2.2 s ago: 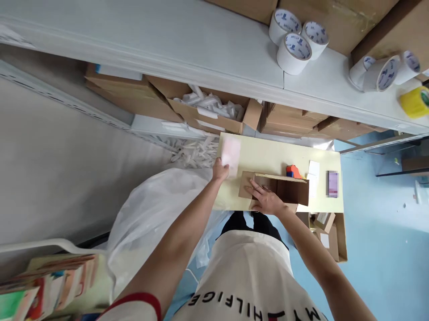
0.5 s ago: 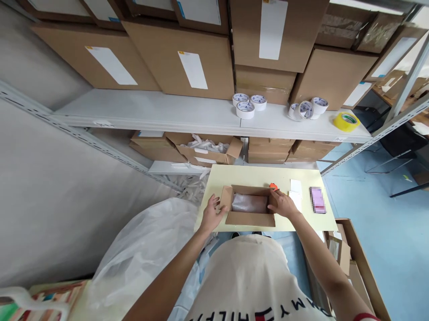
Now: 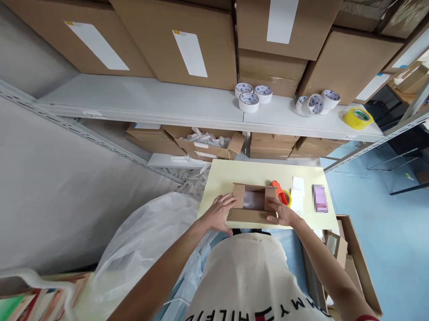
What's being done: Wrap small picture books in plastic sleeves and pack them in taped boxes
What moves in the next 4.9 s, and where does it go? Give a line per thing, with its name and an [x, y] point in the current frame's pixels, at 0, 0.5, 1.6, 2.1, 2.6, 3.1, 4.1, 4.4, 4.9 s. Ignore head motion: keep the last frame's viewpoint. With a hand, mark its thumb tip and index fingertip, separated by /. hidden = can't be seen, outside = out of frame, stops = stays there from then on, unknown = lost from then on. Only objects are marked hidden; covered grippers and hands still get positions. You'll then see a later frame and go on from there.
small cardboard box with white labels: [253, 203] [253, 195] [252, 193] [252, 199] [248, 199] [248, 199] [249, 199] [250, 199] [243, 198]
orange and blue tape dispenser: [281, 193] [281, 193] [280, 193] [277, 189] [266, 192] [268, 194] [271, 198] [270, 197] [277, 196]
left hand: [233, 230]/[239, 203] [233, 199]/[228, 189] [250, 206]/[251, 190] [250, 214]/[252, 194] [248, 185]/[252, 188] [241, 187]/[238, 190] unknown
right hand: [267, 219]/[264, 202] [273, 198]/[278, 182] [273, 201]/[276, 188] [283, 183]/[281, 187] [267, 184]/[270, 190] [268, 186]/[272, 191] [271, 191]/[275, 195] [269, 190]/[274, 194] [277, 190]/[280, 193]

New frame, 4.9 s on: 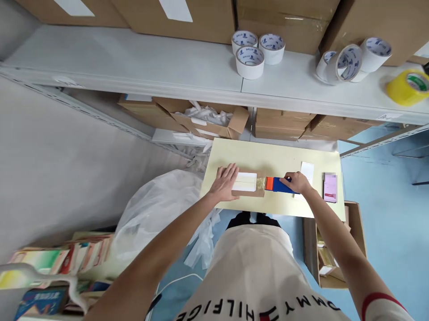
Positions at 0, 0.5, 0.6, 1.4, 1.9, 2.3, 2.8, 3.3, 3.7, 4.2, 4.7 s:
small cardboard box with white labels: [243, 184] [238, 183] [237, 183] [239, 181] [239, 181] [242, 181] [239, 177] [234, 178] stops
orange and blue tape dispenser: [280, 185] [294, 188] [284, 187] [288, 183] [284, 184] [283, 187] [283, 187] [283, 186] [277, 192] [278, 199] [266, 209]
left hand: [242, 197]/[243, 169] [264, 197]/[269, 177] [265, 197]/[270, 185] [243, 185]/[233, 172] [222, 183]/[221, 177] [220, 188]/[221, 179] [221, 177]/[221, 173] [239, 171]/[236, 160] [272, 174]/[271, 162] [276, 186]/[271, 187] [251, 176]/[251, 175]
right hand: [280, 179]/[285, 181] [288, 186]/[295, 187] [280, 185]/[287, 185] [283, 193]/[284, 178] [274, 196]/[277, 179] [257, 189]/[262, 181] [254, 184]/[255, 176] [271, 192]/[280, 189] [275, 201]/[276, 199] [280, 203]/[273, 209] [267, 206]/[258, 217]

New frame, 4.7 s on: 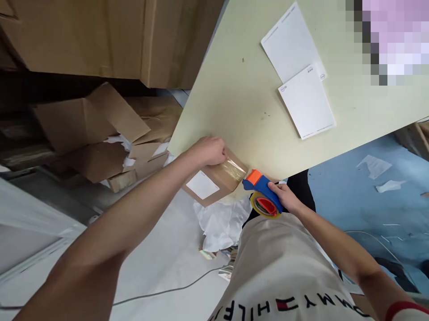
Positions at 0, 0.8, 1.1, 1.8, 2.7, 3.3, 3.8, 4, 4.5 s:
small cardboard box with white labels: [211, 176] [211, 181] [207, 184] [192, 177] [196, 183] [194, 188] [202, 181] [204, 183] [207, 180]
orange and blue tape dispenser: [263, 193] [256, 198] [249, 188] [217, 146] [240, 169] [265, 204] [234, 156] [226, 155] [270, 190]
left hand: [225, 154]/[221, 156] [221, 200]/[236, 180] [216, 187]/[223, 164] [195, 150]/[184, 127] [215, 180]/[177, 160] [221, 182]/[188, 156] [209, 178]/[166, 163] [216, 179]/[175, 145] [216, 175]/[174, 144]
right hand: [267, 182]/[268, 197] [259, 187]/[261, 201] [252, 171]/[246, 176] [221, 154]/[214, 124] [239, 172]/[238, 150] [271, 210]/[261, 181] [241, 165]/[227, 139] [232, 159]/[216, 140] [279, 198]/[262, 168]

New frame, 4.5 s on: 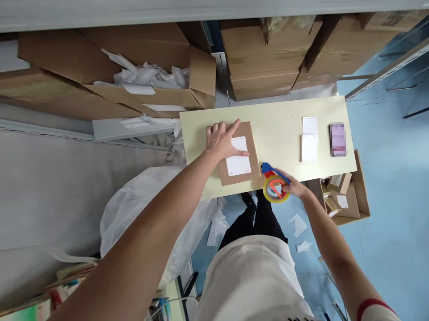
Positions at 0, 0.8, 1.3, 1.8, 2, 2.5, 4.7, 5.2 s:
small cardboard box with white labels: [237, 154] [222, 154] [220, 159] [217, 166] [217, 166] [217, 166] [237, 169] [244, 168]
orange and blue tape dispenser: [275, 184] [265, 151] [270, 198] [262, 195] [260, 198] [256, 205] outside outside
left hand: [248, 154]/[238, 120] [253, 158]/[244, 138] unknown
right hand: [282, 190]/[272, 169] [271, 153]/[263, 139] [274, 198]/[264, 178] [266, 209]/[271, 184] [268, 217]/[272, 198] [260, 232]/[275, 206] [262, 174]/[268, 151] [262, 175]/[273, 147]

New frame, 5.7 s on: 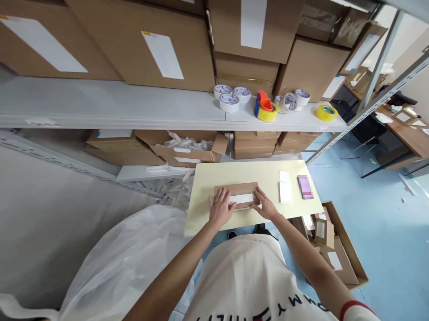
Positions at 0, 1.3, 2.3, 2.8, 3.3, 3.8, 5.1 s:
white adhesive shipping label: [286, 193] [286, 193] [285, 185] [278, 186] [276, 189] [271, 187] [253, 195]
left hand: [235, 202]/[233, 191] [284, 195]/[281, 197] [286, 182]/[281, 177] [285, 183]/[287, 184] [286, 185]/[285, 191] [278, 175]/[277, 180] [239, 202]/[241, 203]
right hand: [252, 206]/[253, 189] [290, 194]/[288, 198] [291, 184]/[289, 186] [283, 187]/[283, 190] [286, 188]/[286, 193] [296, 188]/[293, 192] [244, 208]/[239, 201]

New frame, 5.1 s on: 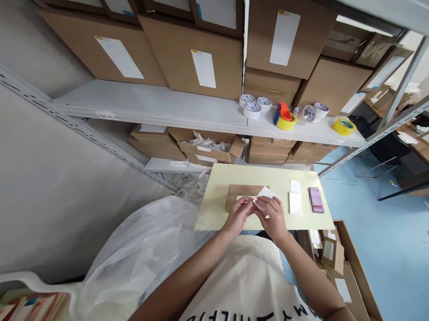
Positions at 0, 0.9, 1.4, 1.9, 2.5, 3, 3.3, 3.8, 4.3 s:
white adhesive shipping label: [265, 198] [260, 198] [256, 193] [260, 184] [250, 187] [252, 195] [267, 185] [269, 183] [251, 194]
label backing paper: hidden hidden hidden hidden [255, 194] [222, 191] [209, 187] [204, 163] hidden
left hand: [254, 201]/[254, 203] [249, 203]/[249, 208] [262, 195]/[259, 202] [271, 191]/[270, 199] [253, 192]/[248, 199] [212, 185]/[209, 190] [200, 185]/[194, 186] [200, 159]/[190, 147] [239, 200]/[240, 201]
right hand: [256, 209]/[252, 201] [252, 211]/[248, 206] [261, 206]/[258, 200] [270, 195]/[270, 196] [262, 188]/[263, 194] [267, 193]/[268, 199] [278, 195]/[278, 199] [270, 195]/[271, 200] [247, 197]/[247, 196]

